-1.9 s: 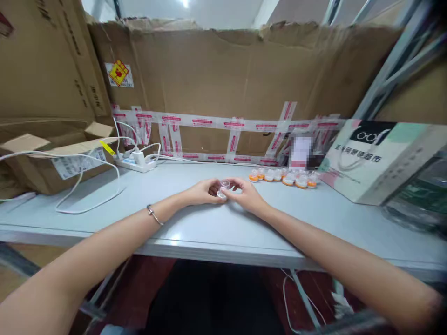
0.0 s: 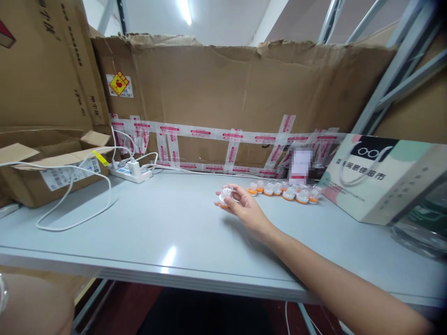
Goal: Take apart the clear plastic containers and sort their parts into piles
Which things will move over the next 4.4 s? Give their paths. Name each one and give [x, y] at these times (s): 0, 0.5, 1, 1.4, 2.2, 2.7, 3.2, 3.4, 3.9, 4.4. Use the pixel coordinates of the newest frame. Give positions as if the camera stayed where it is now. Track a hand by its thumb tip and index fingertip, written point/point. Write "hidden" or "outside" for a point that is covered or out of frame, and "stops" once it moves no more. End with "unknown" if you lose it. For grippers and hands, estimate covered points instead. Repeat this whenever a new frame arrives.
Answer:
clear plastic dome lid: [230, 192] [231, 190] [229, 193] [229, 199] [245, 163] [245, 177] stops
white perforated plastic cap: hidden hidden hidden hidden hidden hidden hidden hidden [221, 201] [226, 192]
round white plastic cup: [225, 196] [228, 197] [226, 199] [224, 202] [221, 207] stops
right hand: [226, 197]/[225, 190] [229, 194]/[229, 188] [225, 194]/[228, 190] [221, 201]/[223, 198] [245, 164]/[249, 158] [243, 178]/[244, 172] [233, 169]/[234, 167] [220, 198]/[221, 194] [220, 206]/[218, 206] [225, 197]/[223, 196]

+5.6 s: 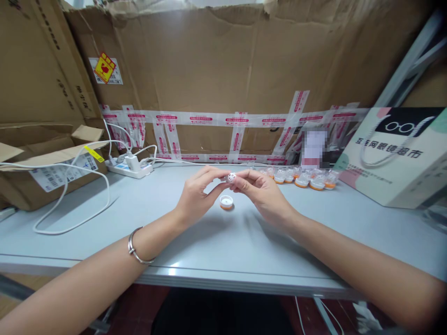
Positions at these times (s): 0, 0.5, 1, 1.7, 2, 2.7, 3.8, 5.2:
white perforated plastic cap: hidden hidden hidden hidden hidden [214, 170] [219, 179] [222, 177]
white plastic holder with stem: [231, 181] [230, 184] [231, 188] [229, 191] [225, 187] [213, 176] [218, 184] [221, 181]
left hand: [229, 184]/[234, 176] [227, 187]/[234, 179] [229, 190]/[234, 184] [229, 191]/[234, 185] [226, 187]/[229, 182] [216, 177]/[218, 173] [219, 185]/[224, 179] [218, 181]/[222, 178]
right hand: [233, 181]/[233, 181] [233, 178]/[226, 179] [233, 185]/[224, 180] [229, 184]/[229, 187] [227, 183]/[230, 185] [234, 170]/[232, 174] [281, 179]/[280, 182] [224, 176]/[222, 178]

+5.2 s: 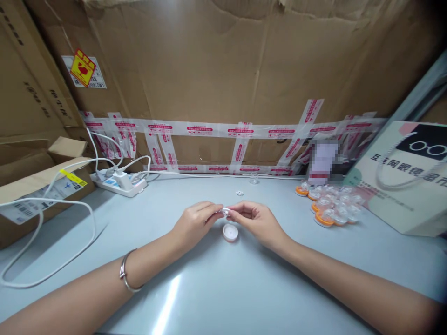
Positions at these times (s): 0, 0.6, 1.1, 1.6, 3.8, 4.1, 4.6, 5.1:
white perforated plastic cap: [226, 212] [229, 216] [247, 195] hidden [239, 198] stops
white plastic holder with stem: [224, 212] [226, 215] [223, 207] [226, 208] [276, 202] stops
round white plastic cup: [230, 232] [230, 232] [230, 232] [230, 232] [230, 232] [230, 233] [233, 233] [243, 205]
left hand: [221, 215]/[225, 210] [220, 217]/[226, 216] [219, 212]/[221, 207] [220, 216]/[222, 209] [229, 239]/[228, 197] [234, 251]/[229, 229] [235, 245]/[231, 230] [232, 246]/[232, 232]
right hand: [228, 213]/[225, 212] [233, 217]/[225, 213] [247, 193]/[246, 195] [238, 201]/[235, 201] [273, 215]/[266, 199] [230, 244]/[231, 221] [233, 245]/[233, 230] [244, 211]/[240, 198]

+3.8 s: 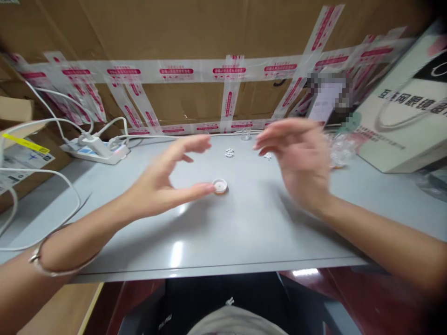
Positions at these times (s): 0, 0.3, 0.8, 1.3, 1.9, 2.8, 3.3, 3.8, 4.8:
round white plastic cup: [220, 185] [220, 186] [222, 186] [233, 158] [206, 156] stops
left hand: [210, 184]/[209, 141] [223, 200]/[218, 182] [223, 195]/[221, 184] [221, 196]/[221, 185] [221, 198]/[221, 188] [225, 204]/[220, 186] [221, 191]/[224, 194] [221, 192]/[221, 192] [221, 191]/[220, 192]
right hand: [261, 156]/[255, 141] [218, 194]/[220, 175] [221, 195]/[222, 183] [233, 163]/[229, 150] [205, 159]/[204, 146] [226, 201]/[219, 179] [227, 200]/[223, 179] [228, 197]/[225, 179] [228, 198]/[226, 181]

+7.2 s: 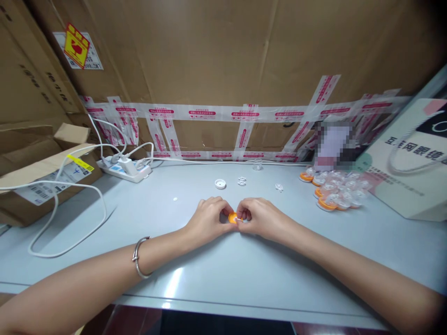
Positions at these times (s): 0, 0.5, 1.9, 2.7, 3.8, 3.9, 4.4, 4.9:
tiny white gear: [238, 220] [237, 219] hidden [171, 199] stops
right hand: [238, 223]/[240, 222] [241, 222]/[240, 223] [242, 234]/[238, 216] [240, 227]/[237, 218] stops

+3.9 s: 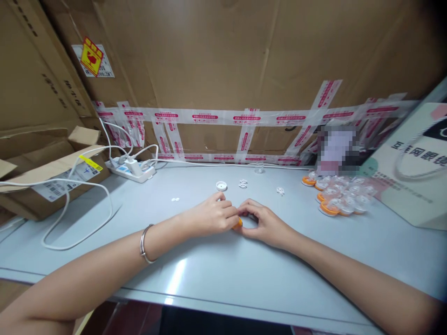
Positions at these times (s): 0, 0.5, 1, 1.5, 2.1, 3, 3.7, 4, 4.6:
orange plastic disc: [237, 224] [234, 222] [235, 221] [237, 219] [200, 181] stops
small flat white disc: hidden hidden hidden hidden [235, 222] [235, 223] [169, 180] [172, 182] [173, 181]
clear container with orange base: [331, 207] [331, 207] [331, 207] [331, 207] [331, 207] [331, 207] [331, 207] [331, 207] [311, 206]
left hand: [236, 219]/[231, 221] [162, 186]/[161, 188] [158, 184]/[158, 185] [224, 219]/[227, 218] [194, 179]/[194, 183] [236, 227]/[239, 225] [169, 178]/[169, 179] [173, 181]/[173, 181] [174, 180]/[174, 181]
right hand: [238, 228]/[236, 220] [239, 228]/[235, 220] [239, 228]/[236, 219] [239, 226]/[236, 215] [240, 218]/[236, 202] [249, 198]/[243, 206] [246, 207]/[243, 212] [297, 183]/[302, 187] [302, 203]/[313, 205]

